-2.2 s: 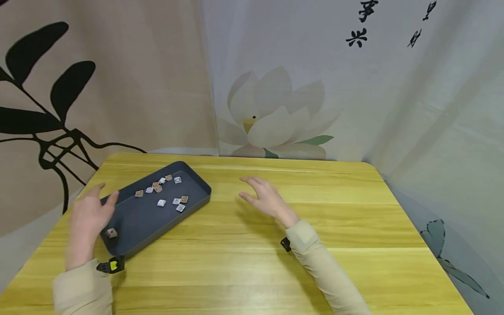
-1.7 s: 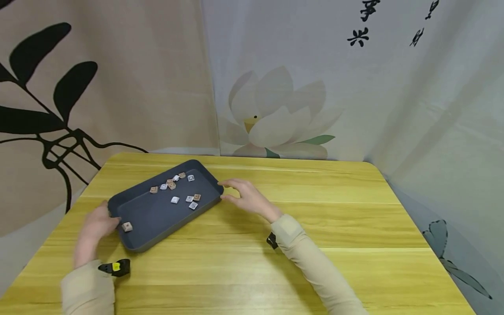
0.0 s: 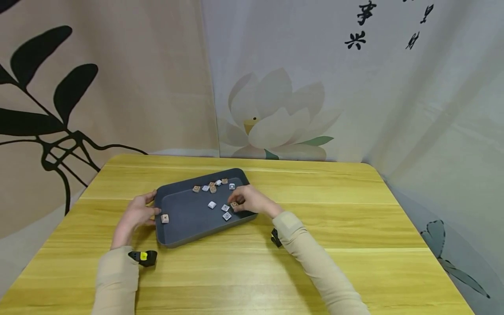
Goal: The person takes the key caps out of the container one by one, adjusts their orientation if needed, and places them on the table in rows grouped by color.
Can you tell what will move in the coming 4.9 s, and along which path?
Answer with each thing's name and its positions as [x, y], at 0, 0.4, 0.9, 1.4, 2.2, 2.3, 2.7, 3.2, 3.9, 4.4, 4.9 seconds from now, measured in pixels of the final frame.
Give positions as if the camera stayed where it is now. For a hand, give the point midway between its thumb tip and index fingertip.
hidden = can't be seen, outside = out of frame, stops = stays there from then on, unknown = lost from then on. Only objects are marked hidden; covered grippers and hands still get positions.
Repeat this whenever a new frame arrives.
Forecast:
tan key cap: [234, 205] [247, 190] [272, 184] [281, 186] [284, 192] stops
right hand: [226, 206] [241, 193] [263, 186] [273, 187] [278, 193] [277, 193] [278, 192] [263, 180] [216, 180] [207, 188] [208, 192]

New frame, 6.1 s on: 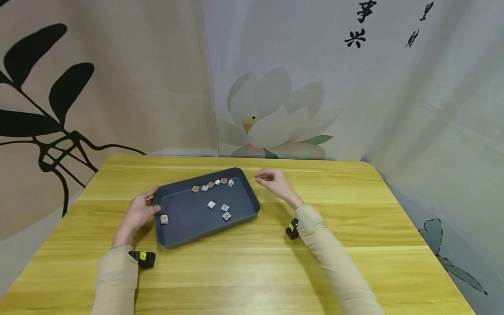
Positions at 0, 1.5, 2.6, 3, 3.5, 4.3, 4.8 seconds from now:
tan key cap: [258, 179] [294, 191] stops
right hand: [250, 178] [286, 191] [268, 172] [234, 172] [219, 179] [220, 185] [221, 183]

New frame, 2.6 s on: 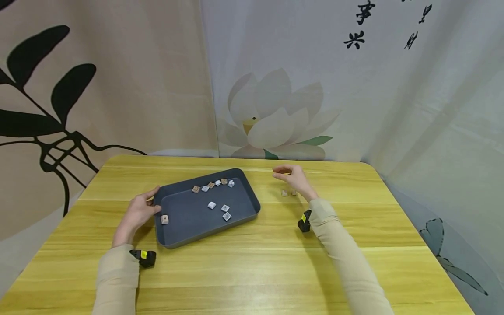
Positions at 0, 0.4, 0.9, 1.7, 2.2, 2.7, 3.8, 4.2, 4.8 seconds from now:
tan key cap: [224, 181] [224, 181] [224, 181] [228, 184] [228, 184] [245, 182] [296, 182] [309, 185] [304, 191]
right hand: [268, 172] [234, 173] [219, 180] [220, 186] [221, 184] [237, 181] [289, 183] [300, 186] [297, 191]

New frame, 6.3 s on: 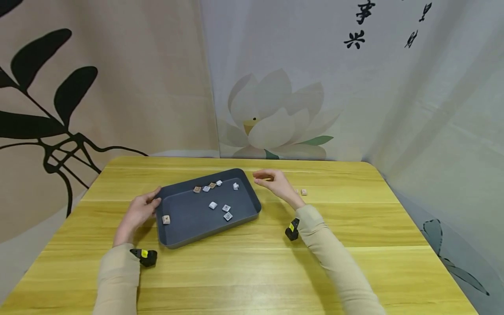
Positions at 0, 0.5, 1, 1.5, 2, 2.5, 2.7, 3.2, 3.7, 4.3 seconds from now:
tan key cap: [166, 220] [166, 220] [166, 220] [166, 219] [168, 220] [189, 204] [201, 199] [232, 192] [271, 190] [307, 186]
right hand: [249, 177] [210, 186] [169, 208] [159, 218] [161, 218] [182, 205] [193, 200] [225, 191] [263, 189] [300, 184]

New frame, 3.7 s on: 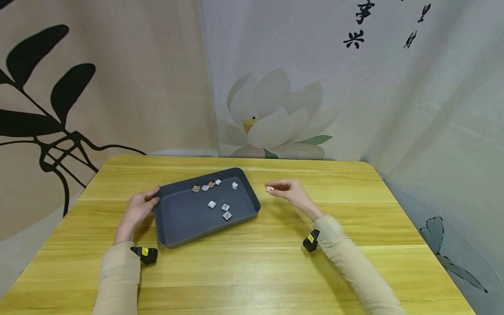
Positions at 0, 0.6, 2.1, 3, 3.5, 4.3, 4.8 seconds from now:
tan key cap: [270, 189] [307, 186] [312, 191] stops
tan key cap: [211, 185] [211, 185] [211, 185] [211, 185] [211, 185] [217, 188] [223, 186]
right hand: [263, 188] [299, 183] [306, 183] [239, 174] [209, 181] [208, 188] [214, 184]

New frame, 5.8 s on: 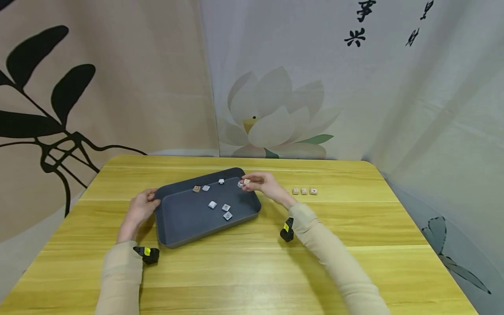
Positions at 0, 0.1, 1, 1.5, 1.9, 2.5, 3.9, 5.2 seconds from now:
tan key cap: [247, 182] [250, 181] [303, 176] [319, 182] [322, 189] stops
right hand: [240, 181] [243, 181] [297, 176] [313, 181] [316, 188] [317, 190] [223, 177] [196, 192]

